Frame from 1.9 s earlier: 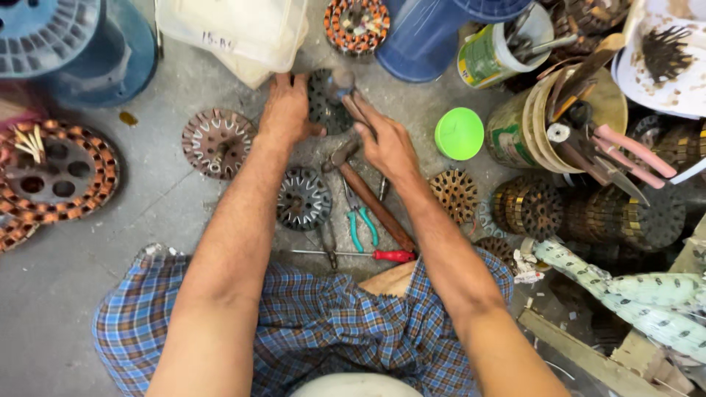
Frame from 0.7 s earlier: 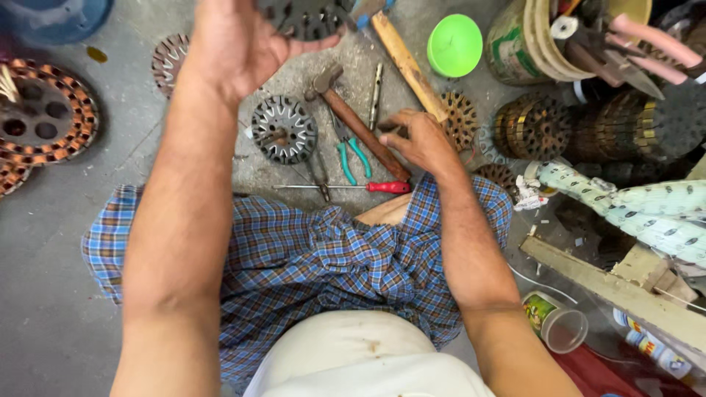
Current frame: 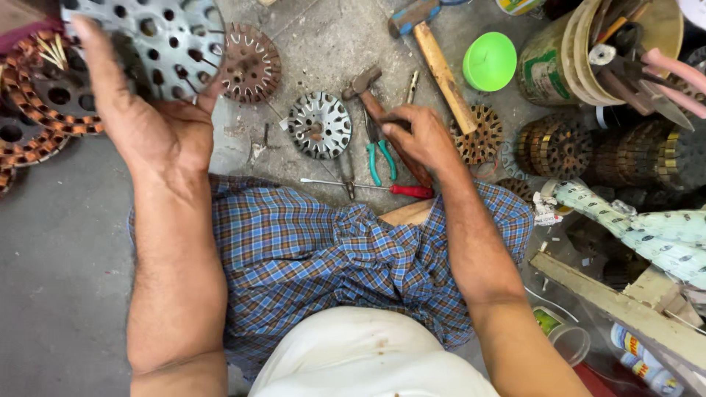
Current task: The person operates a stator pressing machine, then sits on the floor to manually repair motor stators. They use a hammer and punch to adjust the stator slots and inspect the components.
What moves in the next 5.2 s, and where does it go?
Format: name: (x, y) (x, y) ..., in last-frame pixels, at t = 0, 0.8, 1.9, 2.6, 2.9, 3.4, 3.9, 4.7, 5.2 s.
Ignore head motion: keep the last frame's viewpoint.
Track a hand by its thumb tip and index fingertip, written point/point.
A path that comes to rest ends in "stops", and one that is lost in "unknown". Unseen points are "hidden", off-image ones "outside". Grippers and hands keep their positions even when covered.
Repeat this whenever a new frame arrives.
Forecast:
dark slotted stator core disc: (152, 39) (229, 60) (363, 127) (374, 127) (376, 137) (377, 129) (386, 120) (367, 103) (375, 106)
steel motor shaft: (347, 175) (401, 197) (356, 128) (362, 125) (497, 127) (462, 146) (409, 190) (442, 149) (412, 142)
short dark metal pipe: (395, 121) (362, 166) stops
left hand: (83, 42)/(117, 3) (179, 43)/(196, 32) (358, 136)/(367, 123) (368, 147)/(377, 123) (351, 120)/(350, 67) (350, 123)/(361, 115) (322, 112)/(346, 79) (326, 107)/(345, 98) (338, 115)/(356, 102)
right hand: (384, 131)/(385, 117) (408, 214)/(411, 182) (464, 184)/(474, 179) (370, 164)/(395, 110) (457, 143)/(484, 111) (451, 133)/(454, 121) (414, 173)/(416, 163) (445, 154)/(471, 128) (408, 148)/(424, 130)

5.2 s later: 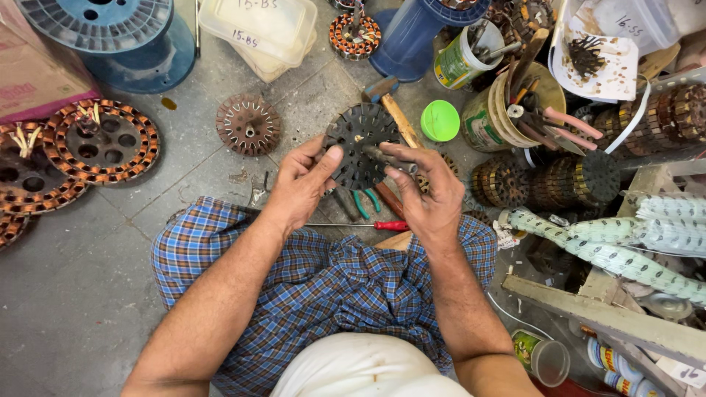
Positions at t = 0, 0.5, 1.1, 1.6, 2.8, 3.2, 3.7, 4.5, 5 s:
dark slotted stator core disc: (362, 146) (355, 146) (352, 145) (353, 145) (355, 148) (353, 146) (353, 147) (343, 150) (346, 147)
steel motor shaft: (393, 160) (387, 155) (374, 137) (376, 137) (376, 137) (374, 136) (375, 135) (364, 140) (365, 138)
left hand: (336, 152)/(347, 144) (334, 153)/(342, 140) (325, 142)/(340, 135) (324, 141)/(341, 135) (322, 141)/(343, 139) (321, 140)/(342, 139) (322, 140)/(342, 138) (300, 132)/(328, 128) (306, 136)/(323, 123)
right hand: (389, 168)/(399, 153) (387, 160)/(397, 144) (374, 151)/(388, 116) (374, 147)/(375, 126) (374, 145)/(372, 131) (374, 146)/(373, 125) (372, 144)/(371, 129) (359, 150)/(363, 133) (360, 147)/(362, 132)

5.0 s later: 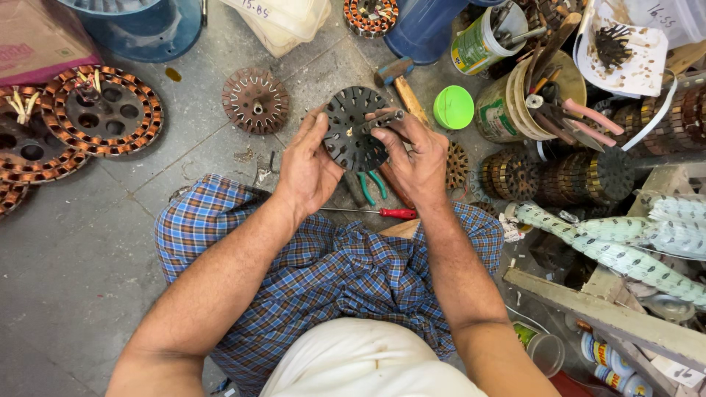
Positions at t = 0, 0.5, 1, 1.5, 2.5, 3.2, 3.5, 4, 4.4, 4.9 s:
dark slotted stator core disc: (360, 129) (357, 129) (358, 130) (357, 129) (356, 130) (355, 132) (355, 126) (279, 76) (263, 66) (280, 63)
steel motor shaft: (382, 120) (379, 121) (379, 122) (379, 122) (378, 121) (374, 120) (371, 111) (280, 62) (258, 45) (275, 42)
short dark metal pipe: (354, 190) (354, 190) (354, 190) (354, 190) (354, 190) (354, 190) (354, 190) (354, 190) (355, 178) (418, 101)
left hand: (319, 115)/(337, 102) (318, 116)/(340, 103) (317, 117)/(345, 111) (317, 117)/(347, 109) (317, 116)/(346, 110) (317, 117)/(347, 111) (314, 110)/(346, 105) (225, 77)/(261, 58) (206, 69)/(234, 42) (226, 62)/(259, 43)
right hand: (375, 130)/(379, 115) (375, 130)/(377, 113) (374, 132)/(376, 113) (374, 131)/(376, 113) (374, 130)/(372, 115) (371, 131)/(370, 113) (390, 126)/(404, 85) (377, 168)/(379, 156) (349, 202)/(358, 175) (387, 118)/(406, 101)

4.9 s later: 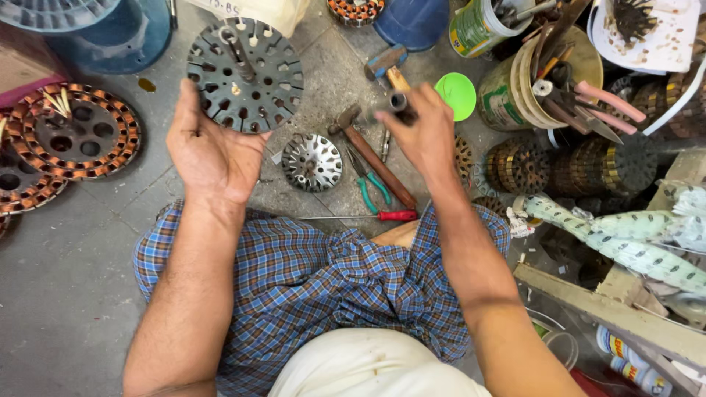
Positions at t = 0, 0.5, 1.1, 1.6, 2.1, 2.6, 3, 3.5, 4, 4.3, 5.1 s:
blue-headed hammer with wooden handle: (396, 77) (396, 77) (396, 77) (396, 77) (396, 77) (396, 77) (415, 104) (408, 99) (411, 91) (453, 46) (433, 25)
dark slotted stator core disc: (245, 75) (274, 60) (367, 55) (360, 61) (356, 60) (367, 71) stops
steel motor shaft: (236, 52) (273, 38) (394, 34) (378, 42) (370, 38) (375, 32) (376, 32) (374, 31) (375, 32) (378, 32) (372, 35)
short dark metal pipe: (403, 108) (345, 75) hidden hidden hidden hidden hidden hidden hidden hidden hidden
left hand: (181, 82)/(219, 54) (213, 57)/(252, 35) (324, 36)/(348, 28) (323, 49)/(336, 43) (317, 38)/(316, 23) (386, 42)/(383, 11) (384, 43)/(380, 18) (382, 43)/(378, 17) (381, 48)/(377, 19) (382, 49)/(376, 19) (379, 51)/(373, 29)
right hand: (376, 120)/(395, 100) (350, 84)/(367, 55) (360, 113)/(397, 6) (357, 115)/(383, 20) (372, 50)/(373, 22) (378, 46)/(386, 36) (405, 85)/(409, 65) (406, 125)/(418, 96) (410, 114)/(424, 86) (458, 84)/(476, 40) (448, 85)/(458, 25)

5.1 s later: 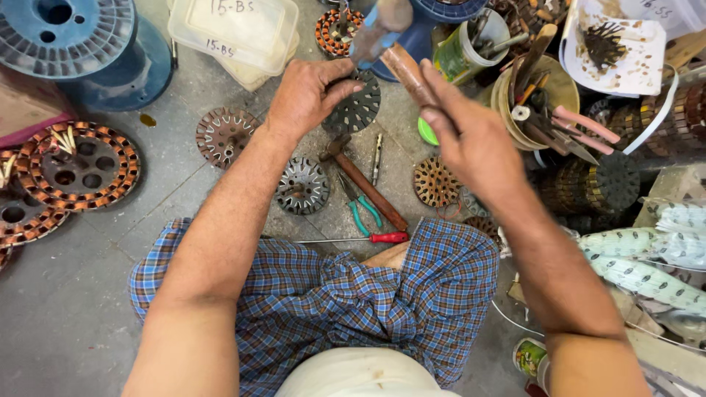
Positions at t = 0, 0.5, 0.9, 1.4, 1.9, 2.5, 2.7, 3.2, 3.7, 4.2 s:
blue-headed hammer with wooden handle: (406, 68) (409, 70) (410, 77) (412, 72) (439, 54) (590, 59) (404, 86) (427, 81) (458, 59) (439, 110)
right hand: (425, 120)/(430, 67) (434, 116)/(444, 62) (434, 115)/(444, 68) (435, 123)/(436, 74) (467, 98)/(482, 49) (506, 99)/(508, 54) (427, 132)/(427, 83) (449, 117)/(455, 68) (450, 118)/(459, 60) (436, 141)/(448, 96)

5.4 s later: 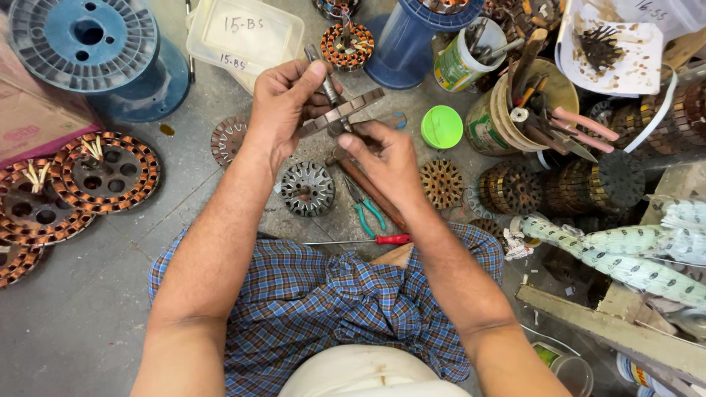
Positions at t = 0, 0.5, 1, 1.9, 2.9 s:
dark slotted stator core disc: (341, 112) (335, 140) (340, 168) (302, 156) (309, 173)
steel motor shaft: (325, 84) (327, 105) (347, 146) (286, 139) (289, 152)
grey stator with white slot insulation: (308, 189) (308, 189) (308, 189) (308, 189) (393, 147)
left hand: (319, 67)/(329, 73) (323, 86)/(334, 91) (344, 160)/(336, 140) (286, 132)/(277, 134) (307, 153)/(294, 151)
right hand: (343, 140)/(347, 135) (353, 158)/(379, 117) (351, 161)/(356, 141) (312, 194)/(332, 164) (375, 177)/(418, 119)

